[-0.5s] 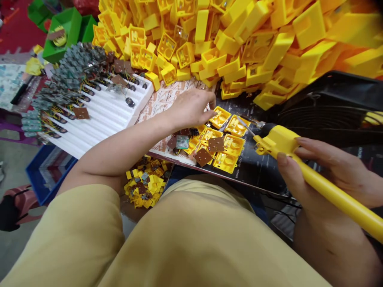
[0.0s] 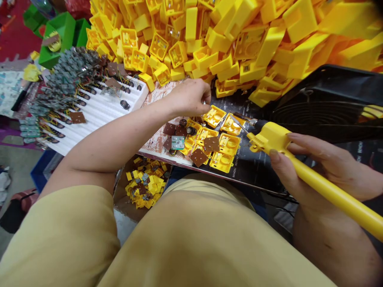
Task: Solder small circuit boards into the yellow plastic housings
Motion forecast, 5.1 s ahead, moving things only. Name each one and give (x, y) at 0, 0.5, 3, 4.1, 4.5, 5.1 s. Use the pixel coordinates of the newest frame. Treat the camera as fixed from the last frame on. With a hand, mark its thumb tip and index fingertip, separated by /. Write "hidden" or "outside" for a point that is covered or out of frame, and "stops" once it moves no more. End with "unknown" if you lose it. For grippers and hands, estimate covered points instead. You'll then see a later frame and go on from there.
left hand: (204, 109)/(206, 107) (200, 112)/(204, 111) (208, 103)/(210, 107) (207, 104)/(209, 108) (206, 112)/(217, 99) (192, 106)/(203, 98)

